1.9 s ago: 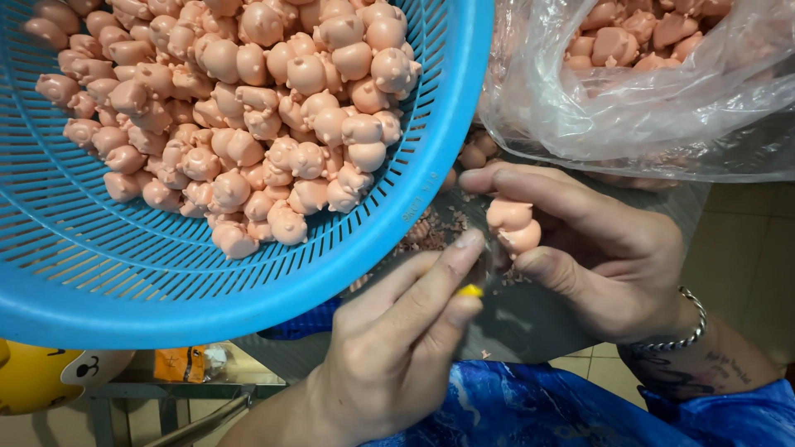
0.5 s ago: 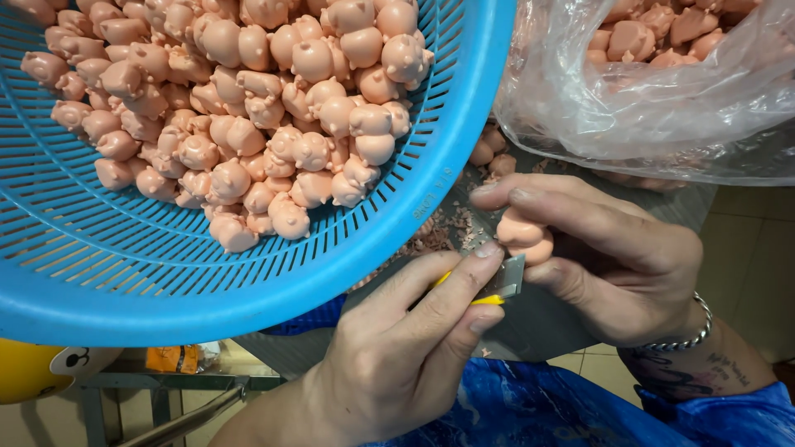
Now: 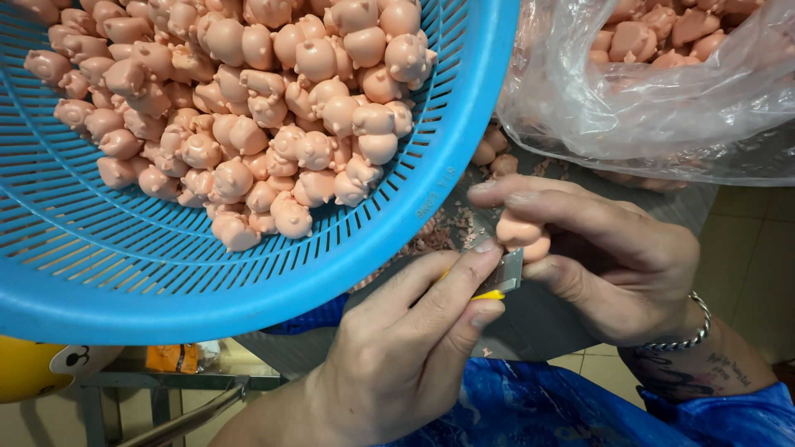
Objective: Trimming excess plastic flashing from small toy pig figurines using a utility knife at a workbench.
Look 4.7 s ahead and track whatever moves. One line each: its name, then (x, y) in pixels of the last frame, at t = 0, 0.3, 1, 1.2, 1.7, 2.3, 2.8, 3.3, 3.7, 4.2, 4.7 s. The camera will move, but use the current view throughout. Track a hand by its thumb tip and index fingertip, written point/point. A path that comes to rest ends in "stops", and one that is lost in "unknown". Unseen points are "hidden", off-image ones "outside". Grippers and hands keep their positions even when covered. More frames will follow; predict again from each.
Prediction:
yellow utility knife: (491, 279) (490, 276) (515, 322) (508, 309) (497, 294) (494, 281) (492, 282) (490, 275) (492, 277) (483, 270) (497, 277)
pink toy pig figurine: (523, 235) (521, 233) (358, 35) hidden hidden hidden hidden hidden hidden hidden hidden
pink toy pig figurine: (503, 166) (503, 166) (503, 166) (503, 166) (516, 198) (533, 239) (530, 246) (524, 237) (524, 239) (538, 228) (532, 224)
left hand: (489, 309)/(493, 261) (485, 303)/(485, 256) (504, 343)/(519, 289) (501, 330)/(509, 274) (499, 316)/(507, 257) (493, 309)/(484, 246) (492, 306)/(494, 258) (492, 302)/(495, 250) (494, 303)/(497, 252) (483, 293)/(478, 242) (495, 307)/(497, 244)
right hand: (531, 275)/(515, 202) (532, 272)/(511, 195) (535, 133)/outside (565, 200)/(545, 157) (525, 205)/(512, 159) (547, 270)/(527, 217) (537, 276)/(523, 224) (529, 264)/(527, 220) (528, 268)/(530, 221) (548, 243)/(530, 207) (548, 247)/(528, 182)

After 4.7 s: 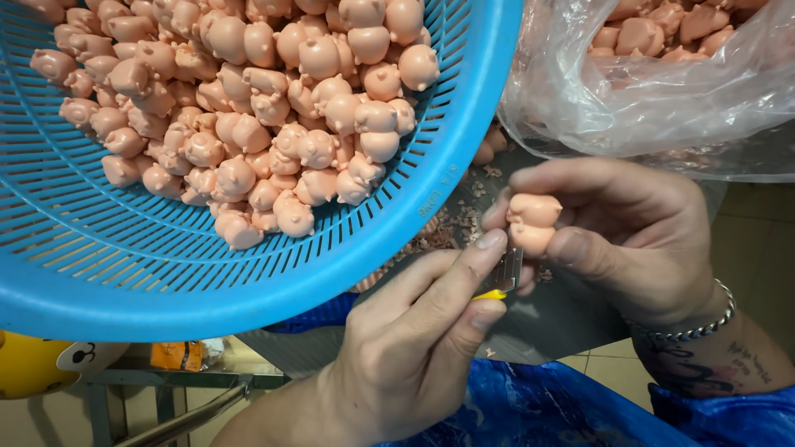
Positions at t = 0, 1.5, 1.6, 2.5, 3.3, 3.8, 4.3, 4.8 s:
yellow utility knife: (497, 278) (489, 282) (486, 279) (440, 281) (499, 268) (502, 280) stops
pink toy pig figurine: (533, 225) (528, 238) (525, 239) (339, 48) (333, 56) stops
pink toy pig figurine: hidden hidden hidden hidden (522, 211) (540, 229) (539, 244) (538, 250)
left hand: (494, 308)/(497, 245) (487, 306)/(498, 258) (484, 303)/(495, 255) (439, 307)/(437, 249) (498, 296)/(491, 225) (504, 307)/(503, 247) (503, 306)/(503, 250) (502, 308)/(509, 257)
right hand: (549, 247)/(529, 181) (533, 268)/(516, 207) (533, 272)/(515, 207) (537, 198)/(529, 96) (550, 236)/(515, 188) (551, 271)/(533, 195) (548, 282)/(535, 222) (536, 277)/(539, 228)

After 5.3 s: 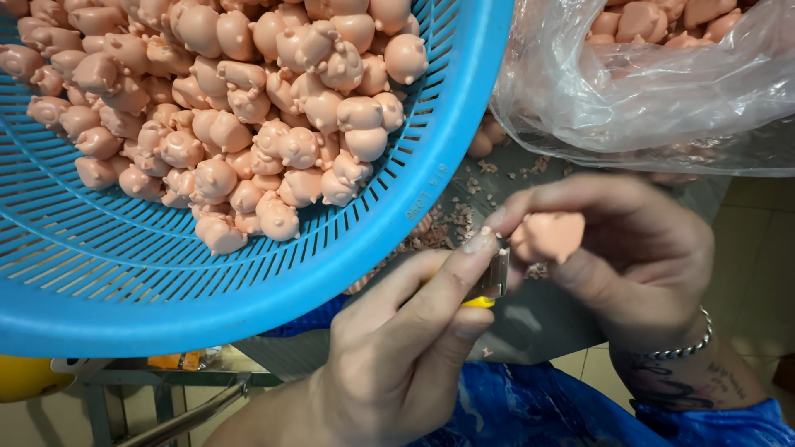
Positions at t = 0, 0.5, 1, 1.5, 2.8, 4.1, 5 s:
yellow utility knife: (484, 284) (495, 284) (503, 288) (503, 293) (432, 303) (470, 278) (486, 288)
pink toy pig figurine: (548, 237) (537, 229) (533, 239) (538, 246) (539, 130) (285, 206) (285, 206)
pink toy pig figurine: hidden hidden hidden hidden hidden (500, 226) (532, 246)
left hand: (489, 312)/(487, 255) (498, 312)/(501, 255) (501, 317)/(506, 264) (498, 318)/(513, 269) (440, 334)/(429, 249) (474, 306)/(469, 231) (489, 315)/(493, 265)
right hand: (561, 262)/(547, 197) (567, 249)/(533, 177) (569, 257)/(525, 194) (564, 278)/(532, 194) (589, 196)/(604, 95) (521, 253)/(508, 199) (522, 285)/(535, 220)

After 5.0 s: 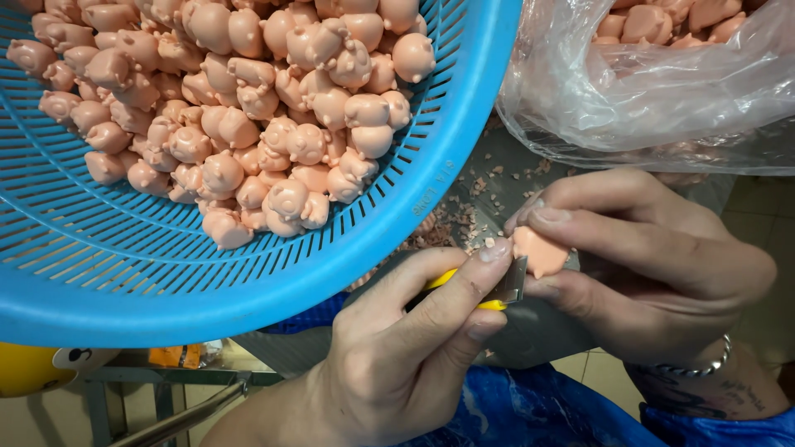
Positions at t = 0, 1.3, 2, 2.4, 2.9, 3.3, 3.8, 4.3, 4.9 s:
yellow utility knife: (496, 289) (504, 285) (502, 286) (502, 284) (495, 282) (482, 274) (444, 285) (436, 300) (482, 289)
pink toy pig figurine: (540, 248) (536, 216) (533, 234) (533, 236) (525, 235) (526, 227) (392, 72) (243, 181) (243, 181)
left hand: (498, 316)/(502, 266) (509, 318)/(500, 242) (502, 315)/(509, 262) (494, 313)/(508, 263) (490, 308)/(501, 261) (476, 301)/(488, 249) (446, 316)/(433, 224) (436, 335)/(441, 251) (486, 320)/(495, 240)
right hand: (530, 288)/(544, 222) (549, 273)/(545, 167) (537, 287)/(543, 194) (535, 273)/(540, 195) (523, 267)/(529, 205) (525, 262)/(535, 187) (537, 165)/outside (460, 281)/(460, 252) (538, 263)/(492, 193)

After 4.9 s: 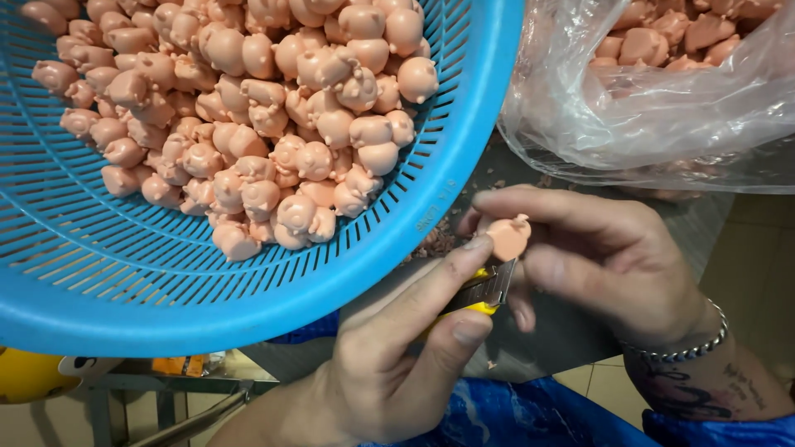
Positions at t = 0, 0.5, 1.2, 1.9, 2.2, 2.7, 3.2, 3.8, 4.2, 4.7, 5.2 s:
yellow utility knife: (479, 291) (477, 294) (486, 290) (490, 296) (495, 295) (493, 296) (489, 294) (487, 296) (484, 295) (457, 310) (455, 349)
pink toy pig figurine: (507, 237) (538, 245) (527, 255) (531, 242) (528, 248) (526, 250) (521, 247) (522, 252) (520, 254) (544, 183) (345, 104)
left hand: (484, 320)/(492, 244) (481, 324)/(479, 248) (485, 316)/(486, 262) (491, 325)/(491, 267) (496, 325)/(496, 273) (491, 323)/(495, 277) (486, 320)/(493, 274) (488, 328)/(479, 262) (481, 324)/(480, 263) (471, 332)/(466, 268) (431, 312)/(440, 316)
right hand: (535, 268)/(490, 201) (545, 282)/(525, 183) (514, 291)/(526, 223) (538, 292)/(523, 199) (537, 303)/(526, 209) (534, 297)/(520, 207) (523, 290)/(521, 210) (530, 294)/(514, 212) (530, 293)/(511, 212) (550, 236)/(548, 145) (508, 223)/(479, 176)

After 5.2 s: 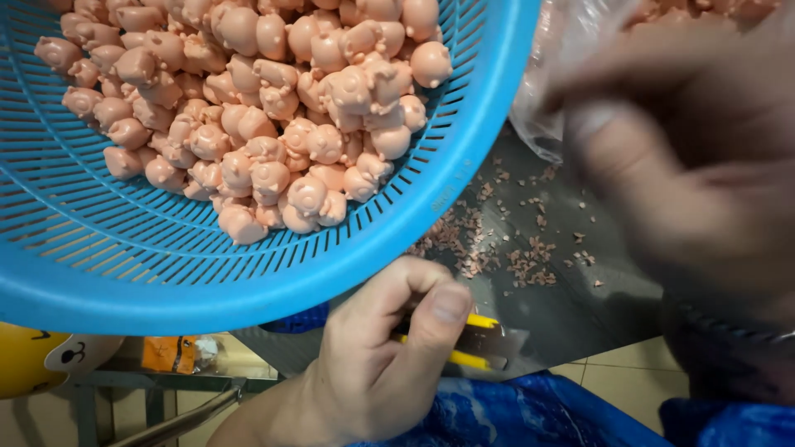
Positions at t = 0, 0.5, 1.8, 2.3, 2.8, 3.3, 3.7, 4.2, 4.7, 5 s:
yellow utility knife: (478, 343) (478, 337) (517, 290) (512, 291) (521, 290) (525, 293) (525, 290) (521, 289) (525, 295) (525, 296)
left hand: (454, 304)/(461, 309) (471, 350)/(488, 310) (516, 321)/(518, 259) (509, 317)/(516, 265) (512, 318)/(521, 241) (517, 319)/(525, 250) (519, 318)/(521, 247) (515, 322)/(519, 254) (517, 326)/(525, 249) (518, 326)/(528, 258)
right hand: (530, 215)/(504, 165) (491, 223)/(458, 186) (566, 289)/(562, 225) (552, 302)/(560, 244) (565, 293)/(553, 199) (570, 286)/(540, 205) (571, 281)/(538, 206) (563, 291)/(534, 213) (566, 294)/(536, 215) (564, 291)/(535, 223)

